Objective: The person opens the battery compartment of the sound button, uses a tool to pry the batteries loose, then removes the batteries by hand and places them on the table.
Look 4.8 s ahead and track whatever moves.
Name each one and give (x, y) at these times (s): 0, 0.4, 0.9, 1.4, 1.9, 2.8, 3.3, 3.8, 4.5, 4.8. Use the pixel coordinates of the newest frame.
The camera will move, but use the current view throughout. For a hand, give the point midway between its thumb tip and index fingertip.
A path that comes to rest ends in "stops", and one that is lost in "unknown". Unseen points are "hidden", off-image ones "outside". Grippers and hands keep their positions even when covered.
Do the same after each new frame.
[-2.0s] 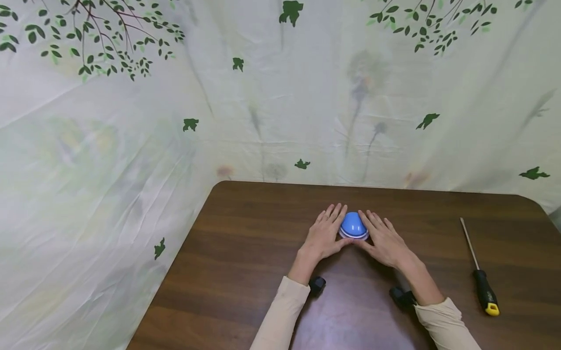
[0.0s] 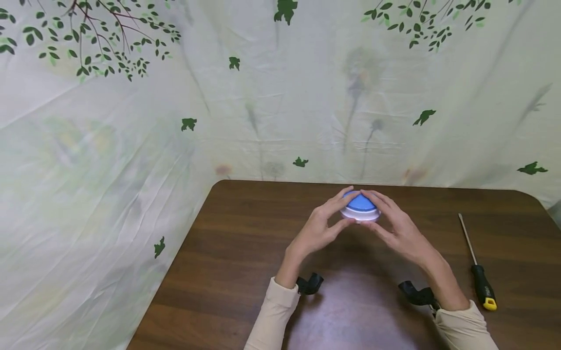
round blue and white sound button: (361, 208) (360, 208) (362, 214) (361, 220) (362, 220) (357, 218) (359, 212) (357, 214) (358, 217) (359, 222)
small white battery cover: hidden hidden hidden (369, 215) (369, 213) (366, 218) (367, 215) (362, 221) (360, 225) (360, 231)
left hand: (349, 207) (346, 207) (345, 207) (343, 205) (343, 203) (339, 204) (338, 199) (338, 201) (339, 204) (342, 207)
right hand: (354, 209) (358, 205) (361, 203) (363, 204) (364, 204) (362, 212) (364, 212) (353, 217) (351, 220) (353, 223)

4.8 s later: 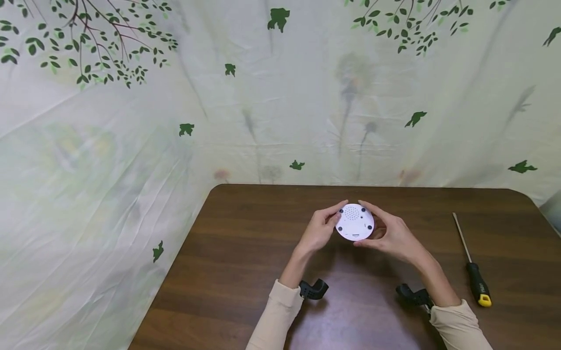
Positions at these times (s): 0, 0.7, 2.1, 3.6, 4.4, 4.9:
small white battery cover: (355, 230) (359, 231) (354, 232) (352, 231) (377, 219) (424, 212)
left hand: (337, 207) (344, 224) stops
right hand: (348, 223) (353, 226) (349, 227) (348, 234) (369, 223) (417, 214)

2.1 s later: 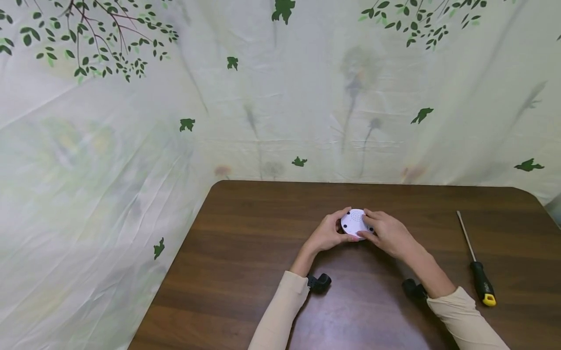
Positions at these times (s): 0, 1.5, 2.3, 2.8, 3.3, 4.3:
small white battery cover: (358, 230) (356, 230) (381, 217) (429, 211) (437, 211) (438, 213)
right hand: (352, 226) (351, 233) (373, 221) (421, 212) (428, 216) (474, 257)

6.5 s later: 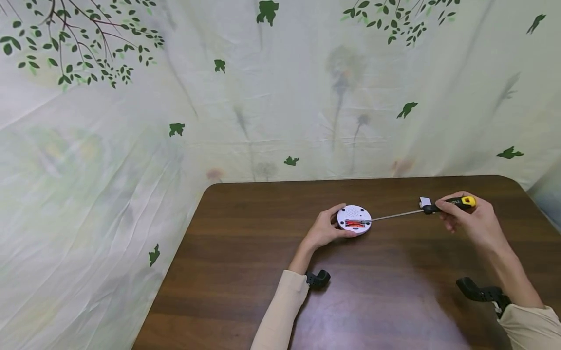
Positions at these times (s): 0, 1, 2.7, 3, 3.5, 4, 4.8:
black and yellow screwdriver: (431, 209) hidden (433, 219) (432, 211) (419, 200) (410, 200) hidden

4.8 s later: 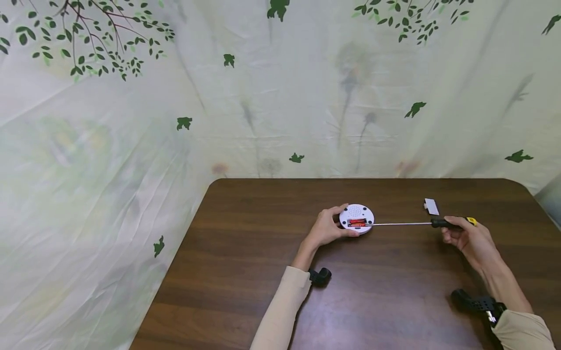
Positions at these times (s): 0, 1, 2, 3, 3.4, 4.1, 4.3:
black and yellow screwdriver: hidden (435, 226) (485, 233) (483, 248) (476, 254) stops

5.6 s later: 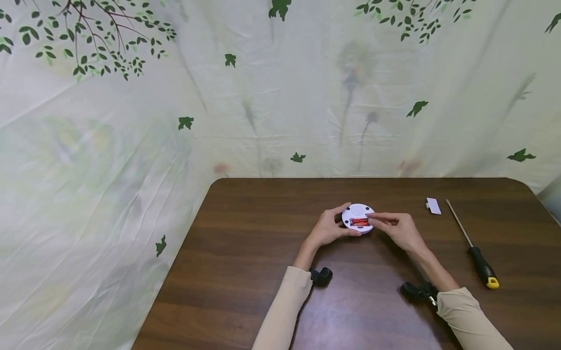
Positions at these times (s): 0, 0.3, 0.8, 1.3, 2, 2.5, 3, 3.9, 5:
red battery: (360, 220) (361, 220) (361, 220) (361, 221) (364, 221) (367, 219) (409, 205) (500, 207) (493, 213)
right hand: (360, 218) (359, 218) (359, 218) (360, 219) (363, 220) (365, 220) (408, 210) (505, 213) (494, 222)

